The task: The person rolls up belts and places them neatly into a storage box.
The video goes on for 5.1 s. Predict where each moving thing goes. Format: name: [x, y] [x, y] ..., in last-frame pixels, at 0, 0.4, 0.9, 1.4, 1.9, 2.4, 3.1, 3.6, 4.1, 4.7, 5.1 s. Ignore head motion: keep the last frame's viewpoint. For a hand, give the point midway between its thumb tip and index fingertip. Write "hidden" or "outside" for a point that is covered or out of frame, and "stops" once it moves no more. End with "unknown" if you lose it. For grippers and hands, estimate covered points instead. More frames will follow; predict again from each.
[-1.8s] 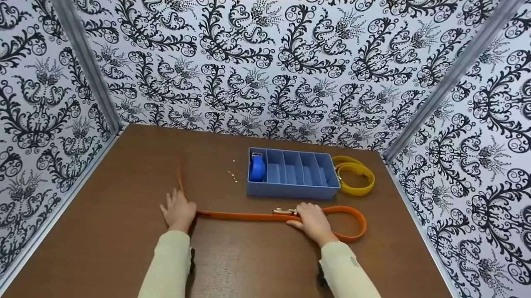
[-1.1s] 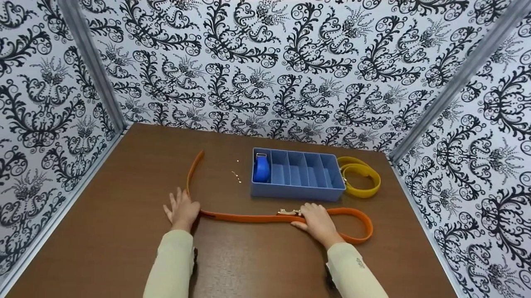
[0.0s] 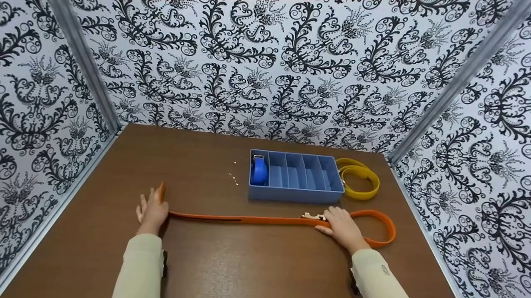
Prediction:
orange belt: [282, 221] [280, 221] [278, 221] [270, 223] stops
left hand: [164, 197] [168, 197] [173, 195] [173, 194] [173, 195] [172, 194] [179, 193] [181, 197] [182, 199] [183, 199] [186, 200]
right hand: [321, 226] [322, 222] [315, 216] [284, 221] [274, 226] stops

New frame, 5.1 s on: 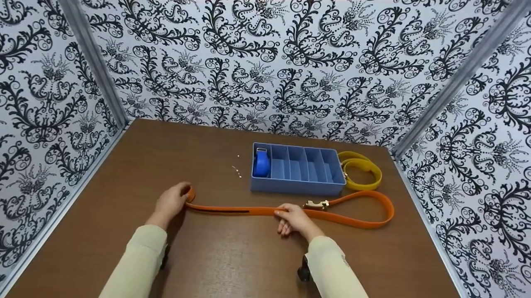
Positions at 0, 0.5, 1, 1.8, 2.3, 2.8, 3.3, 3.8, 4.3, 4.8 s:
orange belt: [271, 211] [272, 212] [272, 212] [271, 212] [271, 212] [272, 212] [272, 211] [274, 206] [281, 196] [284, 192]
left hand: [191, 191] [195, 196] [197, 204] [206, 215] [209, 214] [210, 211] [213, 217] [220, 220] [236, 222] [261, 228]
right hand: [277, 215] [276, 215] [276, 216] [276, 216] [276, 216] [276, 215] [277, 215] [281, 209] [268, 206] [268, 207]

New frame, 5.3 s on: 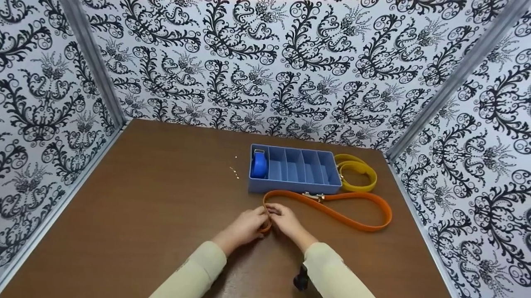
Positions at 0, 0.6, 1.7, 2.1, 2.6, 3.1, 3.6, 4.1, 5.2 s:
orange belt: [282, 193] [285, 194] [287, 195] [290, 202] [291, 206] [291, 208] [290, 208] [309, 222] [323, 235]
left hand: [266, 233] [265, 236] [260, 222] [261, 221] [262, 214] [255, 213] [252, 213] [261, 216] [257, 214]
right hand: [269, 212] [269, 218] [266, 223] [268, 229] [261, 229] [255, 229] [255, 228] [261, 228] [261, 230]

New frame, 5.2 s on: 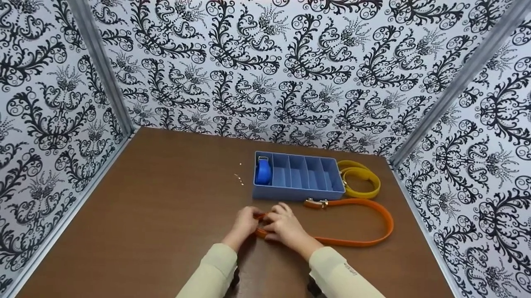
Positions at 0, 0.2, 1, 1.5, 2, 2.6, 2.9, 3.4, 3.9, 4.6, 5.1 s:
orange belt: [327, 241] [334, 242] [316, 230] [326, 246] [264, 238] [263, 236] [261, 225] [262, 220] [265, 238] [262, 235] [260, 227]

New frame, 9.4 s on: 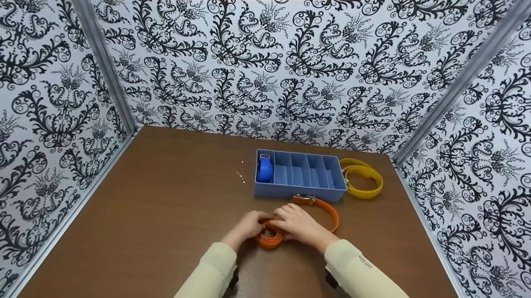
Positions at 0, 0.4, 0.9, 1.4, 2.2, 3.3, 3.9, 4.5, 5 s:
orange belt: [270, 236] [266, 235] [263, 223] [267, 227] [272, 236] [268, 224] [265, 216] [268, 233] [266, 231]
left hand: [270, 225] [269, 224] [263, 219] [265, 220] [273, 226] [269, 214] [264, 215] [272, 220] [269, 220]

